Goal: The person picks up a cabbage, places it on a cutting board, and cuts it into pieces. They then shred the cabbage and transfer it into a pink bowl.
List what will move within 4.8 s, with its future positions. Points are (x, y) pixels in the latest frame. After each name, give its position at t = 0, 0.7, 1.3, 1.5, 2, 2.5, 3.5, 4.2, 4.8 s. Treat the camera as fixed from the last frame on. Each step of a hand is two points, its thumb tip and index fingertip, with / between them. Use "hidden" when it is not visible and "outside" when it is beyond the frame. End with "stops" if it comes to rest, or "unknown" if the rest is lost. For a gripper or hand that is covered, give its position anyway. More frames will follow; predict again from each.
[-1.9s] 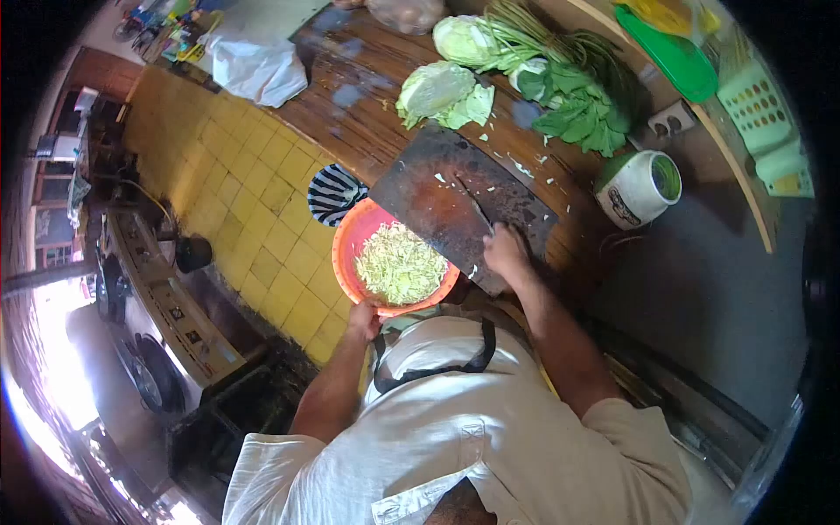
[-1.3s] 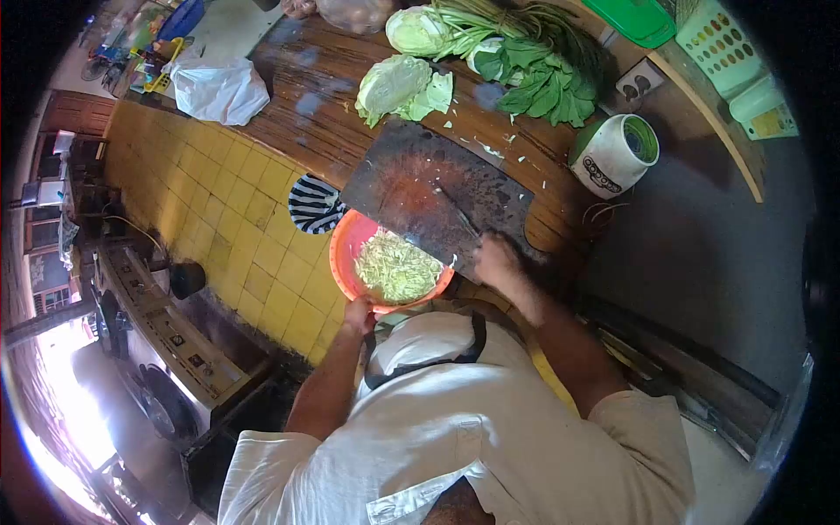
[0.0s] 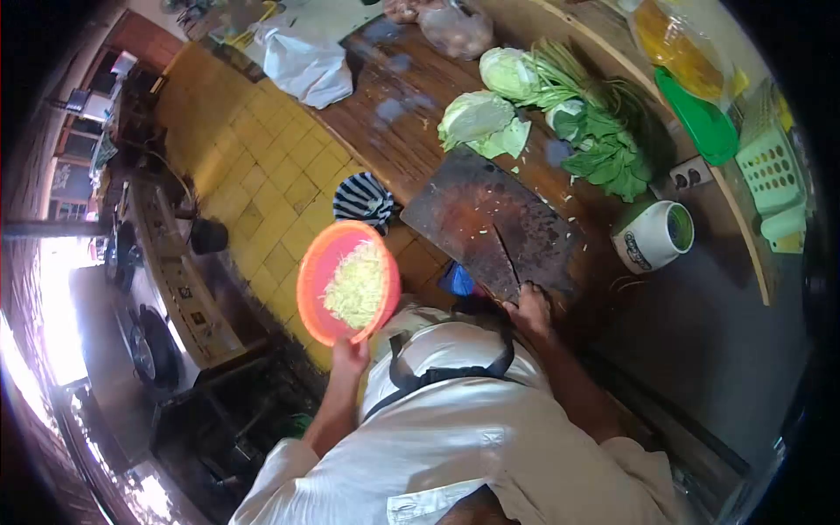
pink plastic bowl: (348, 283) (358, 95) stops
kitchen knife: (508, 260) (514, 280) (518, 297) (533, 279) (562, 264) (554, 318) hidden hidden (549, 278)
cabbage (main piece): (475, 118) (475, 118) (481, 106) (475, 103) (501, 235) (488, 239) stops
small loose cabbage leaf: (513, 138) (513, 138) (513, 138) (513, 138) (513, 138) (513, 138) (432, 231) (438, 243) (420, 221)
left hand: (351, 332)/(355, 326) (368, 148)/(379, 155) (478, 112)/(483, 94) (471, 121)/(465, 87) (467, 244)/(503, 239) (493, 145)/(512, 136) (443, 233)/(448, 214) (454, 253)/(459, 202) (426, 214)/(450, 186)
right hand: (507, 303)/(525, 290) (507, 305)/(525, 295) (497, 322)/(511, 321) (516, 310)/(533, 310) (545, 284)/(560, 285) (533, 334)/(543, 338) (519, 237)/(526, 239) (489, 218)/(515, 217) (453, 311)/(461, 291)

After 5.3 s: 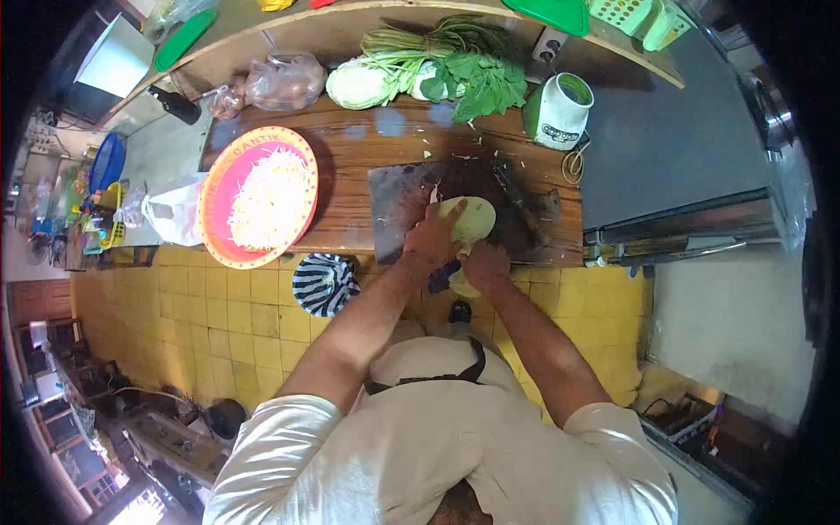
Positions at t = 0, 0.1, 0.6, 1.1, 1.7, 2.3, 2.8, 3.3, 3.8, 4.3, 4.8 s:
kitchen knife: (522, 209) (522, 209) (522, 209) (522, 209) (522, 209) (522, 209) (514, 200) (463, 203) (461, 200) (448, 204) (459, 213)
cabbage (main piece): (469, 219) (469, 220) (458, 225) (458, 225) (458, 225) (464, 224) (452, 206) stops
small loose cabbage leaf: (423, 275) (428, 280) (452, 303) (308, 330) hidden hidden hidden hidden hidden hidden hidden
outer cabbage leaves: (465, 281) (460, 281) (501, 307) (365, 308) (332, 273) stops
left hand: (458, 245)/(463, 204) (458, 245)/(463, 202) (421, 285)/(427, 283) (327, 324)/(328, 320) (325, 323)/(316, 322) (461, 254)/(442, 204) (451, 225)/(438, 184) (442, 225)/(428, 191) (441, 225)/(425, 194) stops
right hand: (463, 256)/(483, 250) (467, 262)/(481, 264) (523, 291)/(511, 300) (385, 316)/(382, 304) (284, 486)/(297, 482) (579, 354)/(586, 346) (521, 228)/(530, 215) (476, 242)/(485, 241) (474, 247)/(476, 240) (462, 232)/(467, 225) (470, 255)/(474, 247)

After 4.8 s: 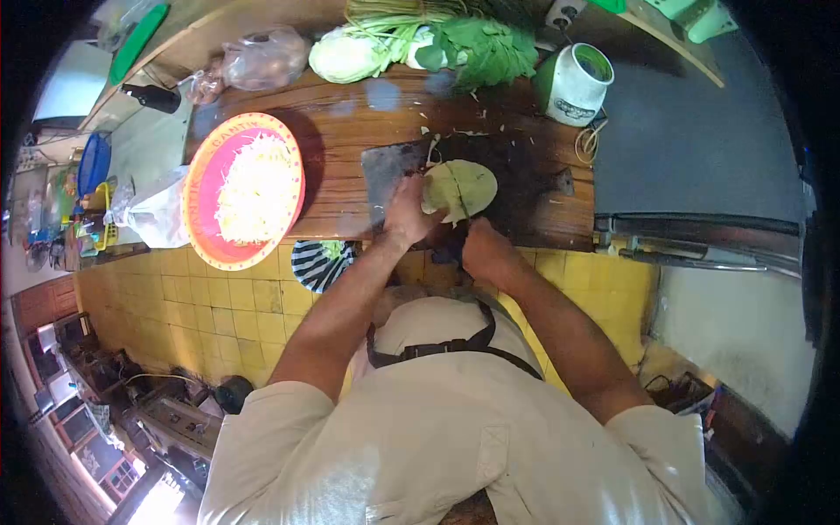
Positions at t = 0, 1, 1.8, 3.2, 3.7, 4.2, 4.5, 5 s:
kitchen knife: (461, 199) (445, 191) (479, 238) (492, 219) (497, 215) (480, 218) (475, 208) (510, 160)
cabbage (main piece): (459, 189) (462, 185) (473, 183) (458, 211) (462, 207) (465, 207) (448, 198) (459, 197)
cabbage half: hidden hidden (393, 157) (353, 115) stops
left hand: (442, 215)/(426, 184) (445, 210)/(423, 177) (403, 175)/(386, 146) (466, 209)/(446, 177) (475, 213)/(460, 177) (477, 212)/(464, 178) (463, 200)/(447, 167) (472, 222)/(466, 182)
right hand: (472, 246)/(477, 236) (453, 240)/(455, 228) (493, 276)/(502, 274) (501, 263)/(511, 251) (499, 262)/(512, 252) (478, 243)/(488, 239) (476, 245)/(486, 243) (501, 202)/(517, 187)

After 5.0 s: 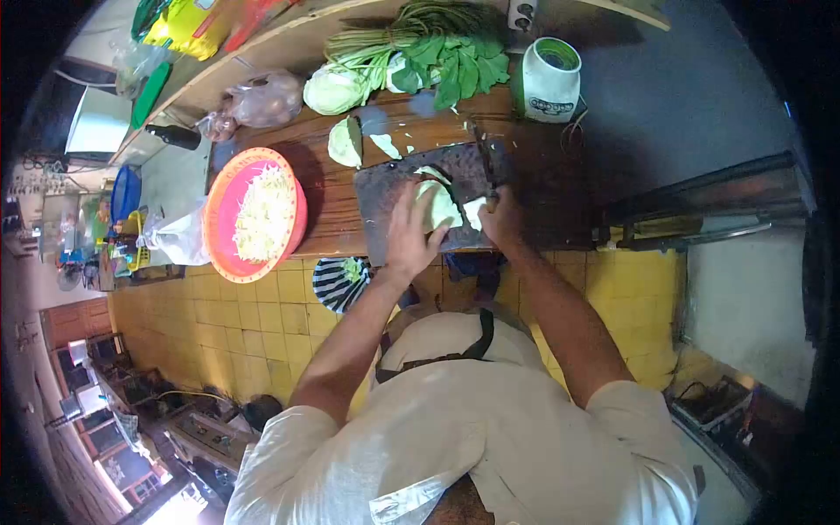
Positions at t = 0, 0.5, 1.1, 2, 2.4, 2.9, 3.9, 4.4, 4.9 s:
kitchen knife: (487, 164) (483, 179) (478, 198) (496, 207) (473, 221) (479, 200) (476, 211) (472, 196) (472, 201)
cabbage (main piece): (437, 205) (428, 208) (428, 208) (422, 213) (422, 214) (434, 210) (455, 216) stops
cabbage core wedge: (475, 211) (368, 284) hidden hidden hidden hidden hidden hidden hidden
left hand: (443, 225)/(429, 187) (373, 286)/(375, 283) (368, 279)/(363, 269) (419, 243)/(407, 210) (419, 243)/(406, 210) (432, 238)/(419, 204) (440, 234)/(467, 198) (438, 232)/(466, 194) (438, 232)/(461, 195)
right hand: (483, 206)/(499, 190) (422, 268)/(426, 248) (482, 219)/(492, 207) (496, 234)/(508, 222) (482, 248)/(495, 244) (487, 248)/(498, 245) (474, 241)/(486, 232) (474, 228)/(486, 222) (477, 237)/(488, 226)

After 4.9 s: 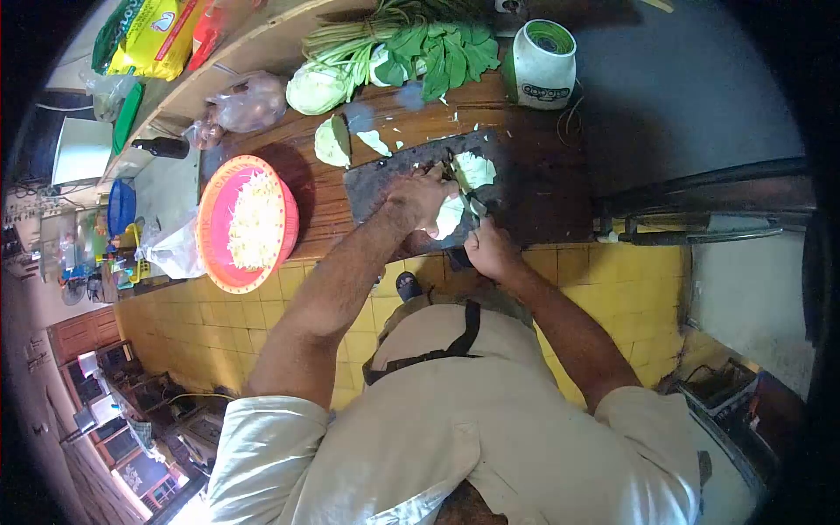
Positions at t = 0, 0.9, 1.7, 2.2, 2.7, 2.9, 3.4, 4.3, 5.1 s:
kitchen knife: (465, 198) (462, 207) (457, 206) (455, 203) (457, 212) (456, 215) (451, 201) (447, 205) (448, 211)
left hand: (430, 233)/(452, 193) (431, 237)/(449, 196) (431, 232)/(444, 195) (430, 233)/(440, 195) (433, 230)/(438, 195) stops
right hand: (472, 236)/(482, 224) (466, 247)/(475, 231) (461, 244)/(472, 228) (463, 238)/(470, 226) (469, 258)/(478, 244) (460, 248)/(468, 236) (462, 239)/(473, 225) (456, 251)/(466, 238) (457, 251)/(466, 238)

